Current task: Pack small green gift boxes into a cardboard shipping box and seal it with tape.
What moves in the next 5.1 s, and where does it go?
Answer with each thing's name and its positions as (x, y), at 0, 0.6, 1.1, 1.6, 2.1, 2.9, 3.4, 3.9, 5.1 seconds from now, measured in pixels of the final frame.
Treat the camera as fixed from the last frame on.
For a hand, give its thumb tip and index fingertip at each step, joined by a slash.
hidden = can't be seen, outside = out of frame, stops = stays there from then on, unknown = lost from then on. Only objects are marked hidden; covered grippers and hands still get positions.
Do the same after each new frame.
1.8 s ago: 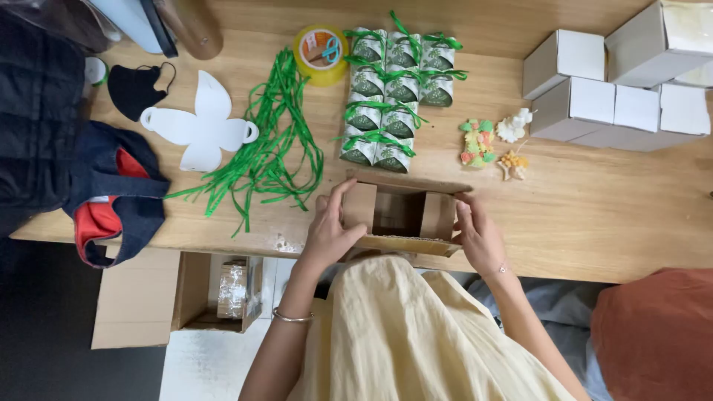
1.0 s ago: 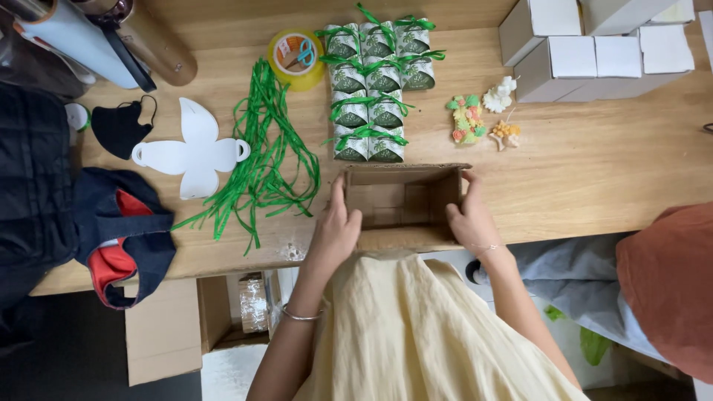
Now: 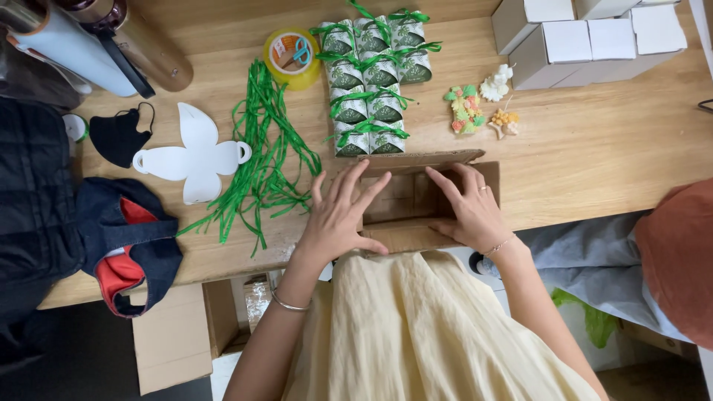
brown cardboard shipping box: (410, 203) (411, 196) (421, 204) (422, 193) (427, 197) (427, 190) (422, 194) (418, 192) (422, 188)
green gift box with ribbon: (387, 138) (387, 138) (387, 138) (412, 97) (423, 125) (383, 199) stops
green gift box with ribbon: (384, 107) (384, 107) (384, 107) (384, 107) (384, 107) (384, 107) (384, 107) (390, 87) (428, 189)
left hand: (391, 255)/(384, 175) (372, 249)/(395, 159) (384, 254)/(382, 165) (396, 244)/(367, 157) stops
right hand: (436, 227)/(430, 169) (423, 249)/(415, 161) (409, 144)/(411, 116) (430, 127)/(435, 121) (434, 116)/(439, 105) (389, 202)/(397, 187) (413, 120)/(410, 115) (406, 79)/(409, 74) (426, 193)/(440, 173)

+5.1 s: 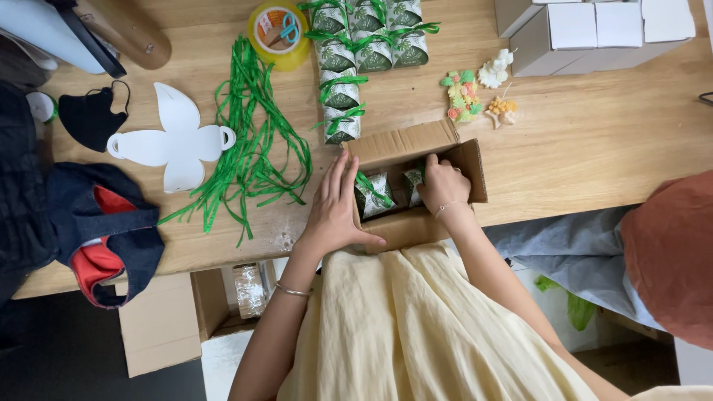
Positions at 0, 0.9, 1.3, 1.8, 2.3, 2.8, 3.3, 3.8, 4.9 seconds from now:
brown cardboard shipping box: (410, 185) (412, 183) (412, 180) (412, 177) (410, 179) (404, 171) (415, 178) (416, 181) (403, 175)
green gift box with ribbon: (417, 185) (430, 171) (430, 171) (430, 171) (427, 173) (428, 166) stops
green gift box with ribbon: (409, 48) (409, 50) (446, 82) (407, 177) (402, 180) (414, 184) stops
left hand: (385, 244)/(352, 156) (386, 244)/(352, 158) (388, 238)/(353, 155) (391, 240)/(354, 153) (378, 259)/(373, 166) (372, 213)/(328, 143) (373, 212)/(374, 187) (376, 205)/(367, 203) (377, 211)/(349, 141)
right hand: (417, 187)/(430, 167) (427, 40)/(421, 33) (471, 78)/(473, 75) (402, 181)/(417, 176) (409, 178)/(421, 161) (471, 159)/(477, 150) (477, 163)/(506, 129) (491, 163)/(493, 145) (474, 150)/(479, 145)

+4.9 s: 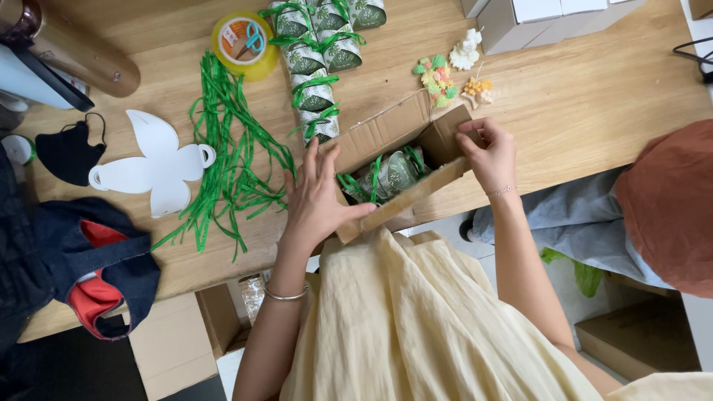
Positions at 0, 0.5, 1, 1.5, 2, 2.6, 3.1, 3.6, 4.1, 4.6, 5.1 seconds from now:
brown cardboard shipping box: (392, 169) (392, 178) (400, 185) (383, 193) (393, 193) (397, 186) (386, 187) (391, 189) (391, 192) (394, 193) (396, 202)
left hand: (370, 208)/(333, 142) (384, 247)/(348, 152) (391, 239)/(373, 192) (361, 226)/(305, 194) (396, 235)/(358, 178) (373, 234)/(346, 177) (338, 237)/(324, 204) (387, 246)/(346, 166) (361, 249)/(323, 188) (358, 255)/(320, 196) (357, 256)/(320, 196)
right hand: (460, 136)/(464, 130) (406, 204)/(406, 170) (438, 219)/(435, 158) (398, 184)/(399, 153) (401, 185)/(400, 157) (370, 243)/(346, 169) (382, 234)/(340, 165) (375, 229)/(376, 138) (393, 202)/(384, 186) (382, 210)/(391, 194) (394, 225)/(391, 217)

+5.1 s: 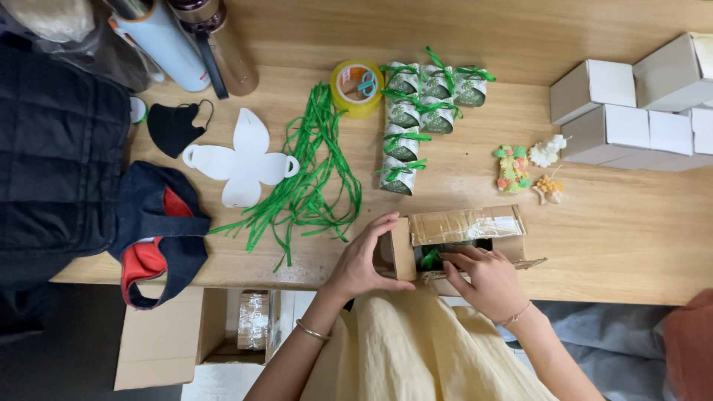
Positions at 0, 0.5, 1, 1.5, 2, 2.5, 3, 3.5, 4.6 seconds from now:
brown cardboard shipping box: (459, 247) (469, 246) (473, 236) (472, 230) (483, 215) (483, 214) (479, 216) (477, 218) (567, 263)
yellowish packing tape roll: (358, 88) (358, 88) (358, 88) (358, 88) (358, 88) (358, 88) (367, 70) (375, 64) (556, 235)
small blue-handled scissors: (363, 85) (363, 85) (363, 85) (363, 85) (370, 69) (375, 110) (358, 169) stops
left hand: (411, 287)/(394, 221) (433, 270)/(429, 246) (401, 250)/(397, 247) (368, 116)/(363, 101) (378, 107)/(366, 93) (369, 125)/(364, 123) (373, 113)/(371, 81) (376, 95)/(366, 86) (493, 271)/(481, 202)
right hand: (448, 268)/(445, 260) (440, 293)/(451, 214) (455, 244)/(455, 222) (460, 244)/(449, 231) (460, 238)/(455, 221) (462, 236)/(457, 220) (459, 237)/(455, 221) (458, 235)/(456, 217) (513, 259)/(553, 201)

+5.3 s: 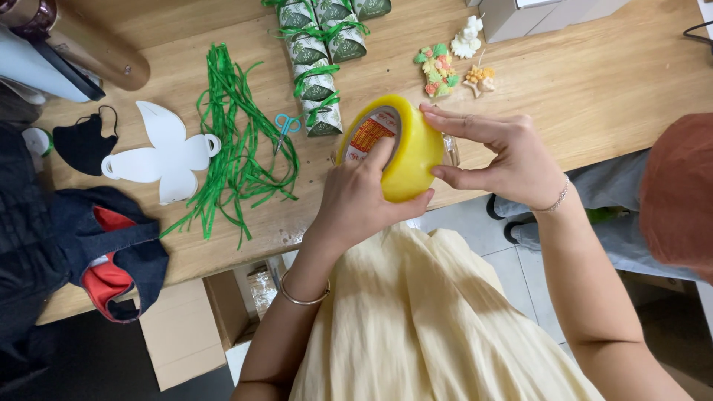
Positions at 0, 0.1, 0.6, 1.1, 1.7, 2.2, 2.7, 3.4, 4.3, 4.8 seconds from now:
yellowish packing tape roll: (390, 148) (391, 150) (395, 143) (393, 158) (398, 168) (403, 171) (402, 166) (388, 146) (390, 151) (397, 154)
left hand: (432, 195)/(398, 150) (430, 197)/(397, 153) (429, 194)/(397, 153) (421, 200)/(394, 163) (412, 218)/(396, 174) (412, 221)/(405, 173) (412, 218)/(398, 175) (411, 195)/(392, 152) (417, 193)/(397, 155) (420, 199)/(400, 157)
right hand: (438, 173)/(430, 122) (440, 173)/(430, 121) (434, 174)/(427, 99) (444, 149)/(430, 124) (434, 193)/(404, 146) (430, 199)/(403, 141) (437, 197)/(410, 130) (429, 168)/(425, 133) (430, 160)/(437, 154) (431, 173)/(433, 161)

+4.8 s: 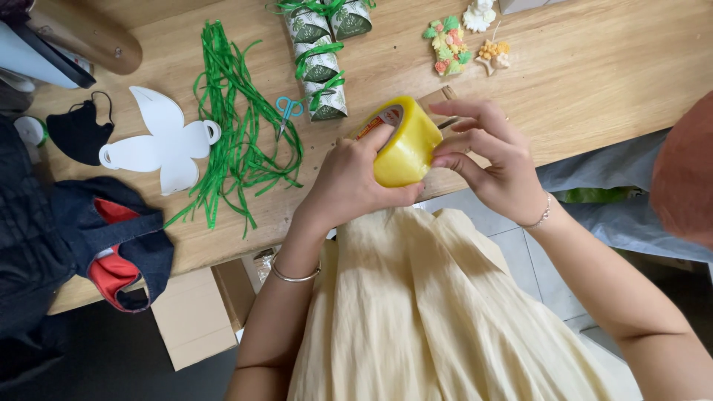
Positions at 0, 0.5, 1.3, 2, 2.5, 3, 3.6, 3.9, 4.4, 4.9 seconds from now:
right hand: (433, 160)/(436, 148) (439, 153)/(442, 147) (438, 163)/(443, 151) (434, 151)/(442, 142) (447, 163)/(439, 150) (433, 162)/(429, 146) (438, 154)/(428, 147) (440, 162)/(434, 160) (449, 164)/(427, 146) (436, 164)/(433, 149)

